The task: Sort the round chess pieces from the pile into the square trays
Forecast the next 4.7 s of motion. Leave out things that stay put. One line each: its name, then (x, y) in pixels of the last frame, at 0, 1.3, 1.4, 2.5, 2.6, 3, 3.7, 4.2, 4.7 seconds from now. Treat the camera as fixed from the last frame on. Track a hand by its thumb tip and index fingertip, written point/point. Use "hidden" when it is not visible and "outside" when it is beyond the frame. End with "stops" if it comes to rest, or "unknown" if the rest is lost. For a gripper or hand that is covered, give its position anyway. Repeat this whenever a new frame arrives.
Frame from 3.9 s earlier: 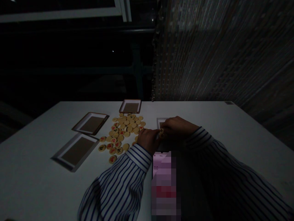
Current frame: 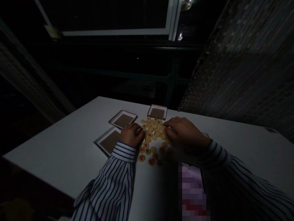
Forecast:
round wooden chess piece, black character: hidden (147, 129) (147, 128) (148, 127) (147, 127) (148, 126) (161, 133) (178, 139) (191, 136)
left hand: (143, 131)/(141, 128) (146, 133)/(142, 131) (146, 133)/(142, 131) (148, 130)/(145, 127) (149, 130)/(146, 127) (150, 129)/(146, 126) (162, 136)/(159, 130) (179, 142)/(177, 136) (192, 140)/(189, 134)
right hand: (166, 128)/(164, 127) (156, 131)/(152, 128) (156, 131)/(152, 128) (160, 128)/(155, 123) (160, 127)/(155, 123) (160, 124)/(155, 120) (182, 126)/(174, 121) (194, 130)/(185, 126) (201, 131)/(192, 127)

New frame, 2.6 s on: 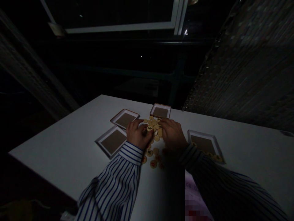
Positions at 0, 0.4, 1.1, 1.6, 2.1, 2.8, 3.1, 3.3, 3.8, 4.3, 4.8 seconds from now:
round wooden chess piece, black character: (150, 128) (151, 127) (164, 134) (183, 142) (197, 139) (196, 145) (196, 145) (195, 144) (197, 142) (195, 141) (195, 140)
left hand: (151, 131)/(148, 127) (152, 130)/(149, 126) (165, 137)/(162, 132) (184, 145)/(182, 138) (198, 143)/(195, 137) (196, 148)/(195, 143) (195, 148)/(193, 142) (195, 148)/(194, 141) (195, 144)/(194, 140) (194, 143)/(193, 138) (194, 142)/(193, 138)
right hand: (163, 128)/(157, 123) (163, 125)/(158, 121) (187, 127)/(178, 122) (201, 133)/(191, 128) (209, 134)/(198, 129) (205, 137)/(197, 136) (200, 142)/(194, 142) (200, 143)/(194, 142) (201, 141)/(196, 139) (199, 143)/(193, 138) (196, 144)/(192, 137)

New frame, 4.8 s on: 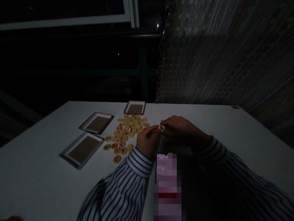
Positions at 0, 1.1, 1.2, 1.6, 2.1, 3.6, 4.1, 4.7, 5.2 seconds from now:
round wooden chess piece, black character: (162, 128) (170, 130) (170, 130) (170, 131) (170, 133) hidden hidden hidden hidden
left hand: (160, 130)/(160, 127) (163, 140)/(164, 133) (163, 140)/(164, 134) (163, 140)/(164, 135) (163, 140)/(165, 135) (136, 126)/(135, 121) (123, 127)/(124, 122) (122, 128)/(123, 123) (125, 130)/(126, 125)
right hand: (163, 132)/(160, 126) (171, 131)/(171, 130) (171, 131)/(171, 130) (172, 132)/(171, 131) (174, 133)/(172, 135) (166, 126)/(164, 124) (143, 127)/(144, 126) (139, 132)/(141, 129) (140, 132)/(141, 130)

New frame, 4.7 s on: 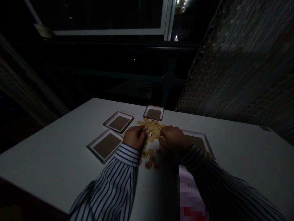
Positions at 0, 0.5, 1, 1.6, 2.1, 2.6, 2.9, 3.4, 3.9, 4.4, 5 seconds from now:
round wooden chess piece, black character: (161, 137) (161, 137) (154, 132) (155, 134) (150, 138) (149, 144) (150, 144) (150, 145) hidden hidden hidden
left hand: (144, 131)/(145, 127) (146, 133)/(147, 128) (153, 137)/(153, 130) (155, 137)/(154, 131) (151, 141)/(151, 136) (149, 148)/(150, 142) (148, 148)/(151, 142) (148, 148)/(150, 142) (149, 146)/(150, 140) (149, 142)/(150, 135) (152, 139)/(152, 131)
right hand: (161, 138)/(162, 136) (161, 139)/(161, 137) (157, 134)/(157, 134) (156, 133)/(156, 134) (158, 133)/(157, 133) (160, 132)/(158, 133) (160, 133)/(158, 134) (157, 135)/(155, 134) (155, 138)/(153, 136) (156, 136)/(154, 134) (154, 134)/(155, 132)

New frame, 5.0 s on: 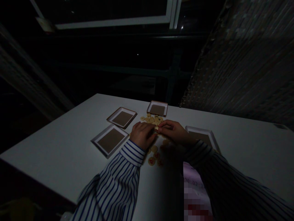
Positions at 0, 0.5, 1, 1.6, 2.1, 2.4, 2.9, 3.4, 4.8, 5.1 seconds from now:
round wooden chess piece, red character: (157, 128) (157, 130) (157, 131) (157, 133) (159, 139) stops
left hand: (155, 135)/(155, 127) (158, 134)/(157, 128) (158, 134)/(157, 129) (156, 135)/(158, 130) (151, 130)/(149, 129) (154, 131)/(152, 130) (155, 130)/(152, 130) (143, 123)/(141, 124) (135, 128)/(134, 128) (135, 127)/(134, 126)
right hand: (158, 130)/(159, 128) (159, 129)/(158, 129) (159, 130)/(157, 129) (159, 136)/(156, 132) (160, 142)/(160, 138) (160, 143)/(160, 139) (160, 143)/(160, 139) (160, 142)/(160, 139) (160, 139)/(159, 136) (162, 134)/(160, 133)

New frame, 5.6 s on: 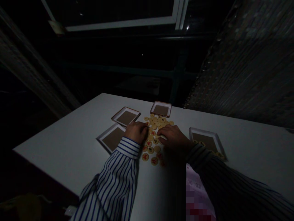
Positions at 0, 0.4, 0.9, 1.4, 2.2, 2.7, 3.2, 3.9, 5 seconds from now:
round wooden chess piece, red character: hidden (157, 135) (157, 128) (158, 130) (157, 135) (159, 136) (158, 138) (158, 138) hidden
round wooden chess piece, dark character: hidden hidden hidden hidden hidden hidden hidden (166, 130) (160, 128)
left hand: (146, 127)/(148, 125) (147, 128)/(148, 126) (153, 132)/(154, 125) (158, 133)/(157, 127) (157, 137)/(158, 133) (159, 138)/(160, 136) (159, 140)/(160, 138) (155, 133)/(156, 129) (160, 132)/(159, 125)
right hand: (160, 138)/(158, 136) (158, 138)/(157, 137) (159, 129)/(158, 129) (159, 127)/(159, 128) (166, 122)/(165, 124) (167, 123)/(166, 124) (169, 124)/(166, 124) (166, 131)/(166, 129) (162, 126)/(162, 127)

